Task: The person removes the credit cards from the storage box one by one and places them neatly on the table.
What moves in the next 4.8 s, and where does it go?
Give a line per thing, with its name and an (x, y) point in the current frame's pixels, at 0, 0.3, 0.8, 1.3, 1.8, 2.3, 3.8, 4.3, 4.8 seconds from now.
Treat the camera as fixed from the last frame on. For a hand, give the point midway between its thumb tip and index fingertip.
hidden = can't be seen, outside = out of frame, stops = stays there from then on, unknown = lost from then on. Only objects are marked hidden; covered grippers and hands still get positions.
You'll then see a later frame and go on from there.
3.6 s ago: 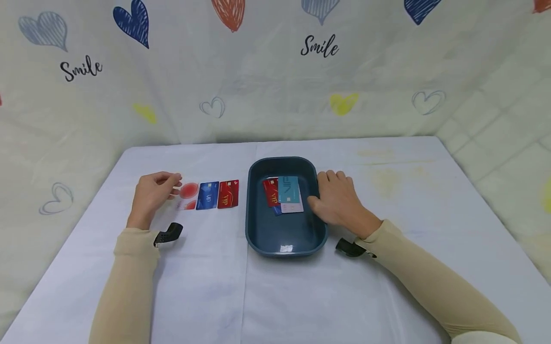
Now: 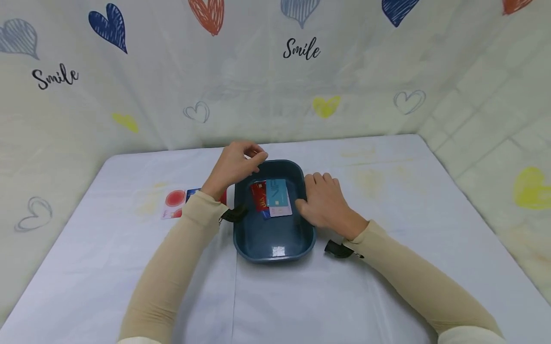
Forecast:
left hand: (272, 156) (277, 151) (284, 157) (287, 168) (293, 185) (291, 187) (294, 190) (295, 187) (295, 184)

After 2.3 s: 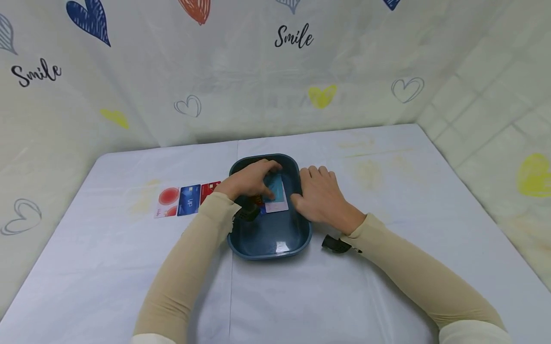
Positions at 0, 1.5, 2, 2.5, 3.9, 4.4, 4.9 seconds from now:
teal VIP card: (275, 188) (275, 188) (278, 188) (279, 187) (280, 181) (280, 177) (279, 175)
left hand: (286, 182) (289, 185) (290, 182) (290, 179) (286, 174) (286, 171) (282, 166)

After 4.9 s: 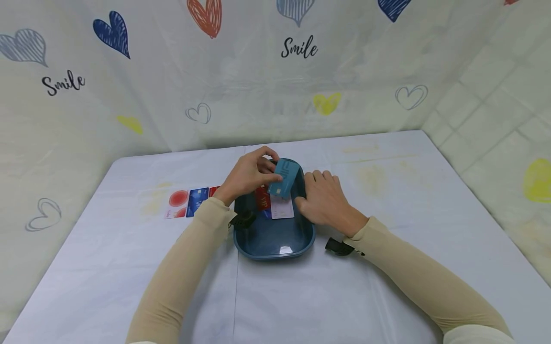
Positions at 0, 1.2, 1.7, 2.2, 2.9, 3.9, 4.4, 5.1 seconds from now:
teal VIP card: (284, 178) (276, 177) (274, 171) (266, 170) (254, 173) (228, 176) (214, 172) (194, 178)
left hand: (287, 170) (277, 168) (274, 162) (266, 161) (253, 162) (225, 167) (210, 163) (189, 167)

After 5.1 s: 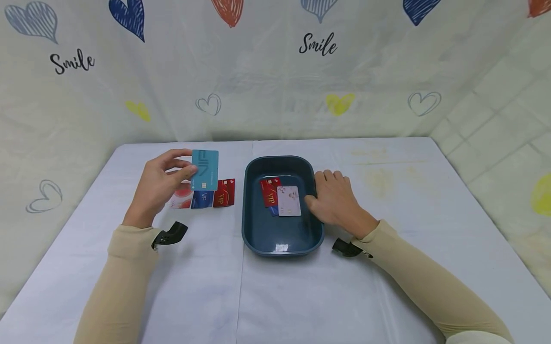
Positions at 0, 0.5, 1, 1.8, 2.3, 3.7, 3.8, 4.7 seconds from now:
teal VIP card: (205, 170) (192, 169) (182, 172) (169, 179) (165, 183) (159, 191) stops
left hand: (201, 159) (188, 159) (178, 162) (167, 170) (164, 175) (157, 184) (157, 185) (160, 188)

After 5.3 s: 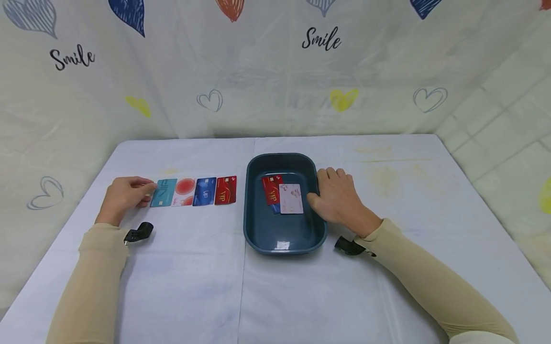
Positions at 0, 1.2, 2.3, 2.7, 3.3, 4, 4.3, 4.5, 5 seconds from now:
left hand: (161, 185) (184, 170) (231, 157) (252, 158) (280, 161) (298, 166) (301, 171) (303, 173) (301, 182)

